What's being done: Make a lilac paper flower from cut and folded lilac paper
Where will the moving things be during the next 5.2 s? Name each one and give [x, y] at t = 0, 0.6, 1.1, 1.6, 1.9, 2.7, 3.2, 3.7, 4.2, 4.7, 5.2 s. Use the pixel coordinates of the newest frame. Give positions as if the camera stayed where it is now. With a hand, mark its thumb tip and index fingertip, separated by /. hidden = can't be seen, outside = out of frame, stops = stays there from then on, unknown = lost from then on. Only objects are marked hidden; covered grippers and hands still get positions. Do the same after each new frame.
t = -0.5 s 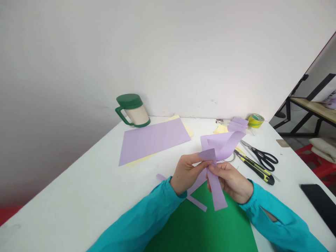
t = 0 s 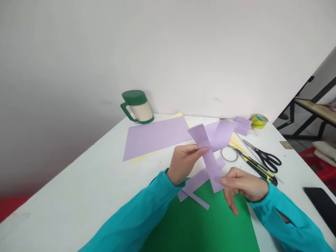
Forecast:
lilac paper cone with attached strip: [211, 145] [212, 150] [215, 149] [213, 150] [211, 149] [202, 137] [210, 198] [209, 212] [216, 161] [212, 158] [206, 152]
left hand: [208, 149]/[205, 158] [211, 150]/[209, 154] [216, 158]/[211, 169] [213, 157]/[209, 165] [212, 156]/[207, 165] [200, 145]/[196, 157] [213, 181]/[200, 185] [222, 194]/[211, 197] [189, 135]/[190, 146] [218, 153]/[214, 160] [217, 156]/[213, 169]
right hand: [219, 181]/[229, 205] [224, 168]/[211, 158] [214, 161]/[207, 173] [211, 167]/[207, 188] [207, 171]/[207, 188] [206, 179]/[209, 196] [237, 155]/[234, 147] [214, 194]/[221, 190] [230, 154]/[232, 157] [226, 157]/[222, 154] [211, 166]/[212, 175]

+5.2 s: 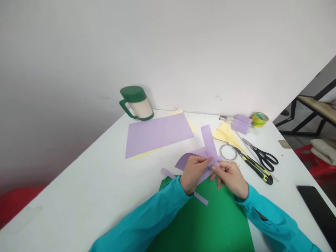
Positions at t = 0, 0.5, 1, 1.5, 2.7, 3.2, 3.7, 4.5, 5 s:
lilac paper cone with attached strip: [206, 154] [203, 151] [206, 158] [205, 155] [198, 147] [200, 147] [205, 154] [184, 142] [196, 147]
left hand: [217, 158]/[213, 170] [211, 154]/[206, 166] [212, 153]/[208, 161] [216, 158]/[210, 169] [203, 146]/[195, 160] [207, 150]/[198, 163] [215, 157]/[210, 170] [192, 139]/[182, 154] [206, 149]/[200, 162]
right hand: [211, 168]/[211, 176] [210, 165]/[211, 181] [220, 179]/[208, 166] [215, 170]/[208, 167] [211, 185]/[208, 178] [209, 174]/[207, 178] [214, 170]/[208, 164] [212, 176]/[210, 195] [209, 160]/[200, 162]

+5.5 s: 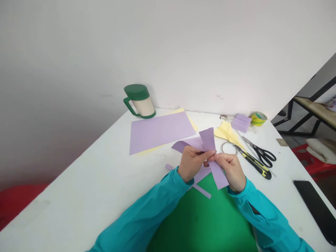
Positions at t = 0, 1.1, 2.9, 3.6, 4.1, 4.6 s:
lilac paper cone with attached strip: [203, 146] [201, 145] [194, 139] [205, 142] [203, 148] [209, 151]
left hand: [216, 152]/[215, 156] [212, 145]/[210, 148] [205, 134]/[202, 134] [218, 146]/[218, 148] [201, 139]/[203, 135] unknown
right hand: [213, 154]/[205, 160] [219, 153]/[206, 159] [231, 138]/[216, 161] [225, 142]/[207, 154] [221, 144]/[205, 165] [218, 149]/[212, 183]

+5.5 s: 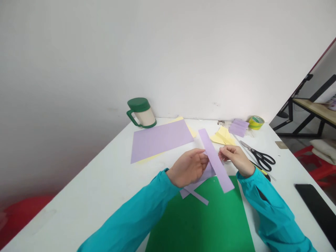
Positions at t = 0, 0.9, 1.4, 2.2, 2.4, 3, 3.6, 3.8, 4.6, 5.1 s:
lilac paper cone with attached strip: [213, 162] [209, 174] [211, 180] [213, 187] [214, 189] [210, 183] [212, 186] [213, 188] [216, 191] [207, 152]
left hand: [207, 151]/[215, 156] [217, 164]/[210, 169] [219, 170]/[214, 173] [221, 180]/[217, 180] [222, 181]/[214, 182] [218, 173]/[208, 175] [219, 172]/[215, 176] [220, 178]/[214, 179] [223, 188]/[215, 189] [215, 154]/[210, 163]
right hand: [219, 147]/[219, 156] [212, 160]/[212, 156] [218, 160]/[212, 156] [219, 160]/[211, 157] [222, 158]/[213, 155] [231, 147]/[227, 133] [214, 162]/[209, 162] [218, 158]/[210, 156] [227, 158]/[221, 145] [229, 155]/[222, 150]

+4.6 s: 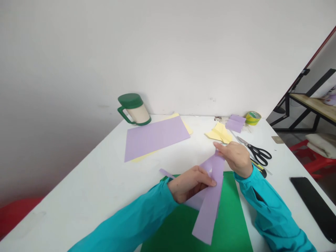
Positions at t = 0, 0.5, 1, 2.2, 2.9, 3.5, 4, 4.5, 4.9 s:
lilac paper cone with attached strip: [211, 188] [202, 148] [199, 146] [193, 141] [193, 143] [197, 145] [196, 144] [193, 142] [201, 162]
left hand: [218, 184]/[210, 186] [210, 150]/[205, 160] [207, 145]/[197, 158] [198, 141]/[186, 157] [201, 142]/[189, 155] [206, 148]/[204, 163] [204, 145]/[197, 160] [203, 143]/[194, 157] [206, 146]/[205, 157]
right hand: [222, 154]/[216, 141] [224, 151]/[217, 146] [210, 160]/[202, 156] [202, 154]/[208, 164] [202, 164]/[198, 154] [204, 150]/[205, 164] [207, 149]/[207, 171] [227, 139]/[212, 143] [216, 145]/[216, 149]

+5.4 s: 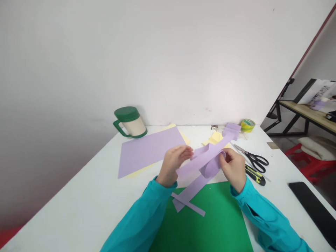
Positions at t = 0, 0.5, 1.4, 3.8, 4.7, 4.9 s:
lilac paper cone with attached strip: [209, 157] [212, 150] [200, 149] [211, 153] [211, 158] [207, 158]
left hand: [191, 147]/[192, 151] [213, 169]/[210, 170] [193, 150]/[190, 159] [203, 157]/[197, 169] [206, 159]/[197, 172] [205, 161]/[194, 174]
right hand: [220, 155]/[217, 154] [223, 155]/[224, 155] [215, 165]/[209, 151] [213, 152]/[194, 170] [216, 157]/[194, 173] [214, 153]/[192, 176]

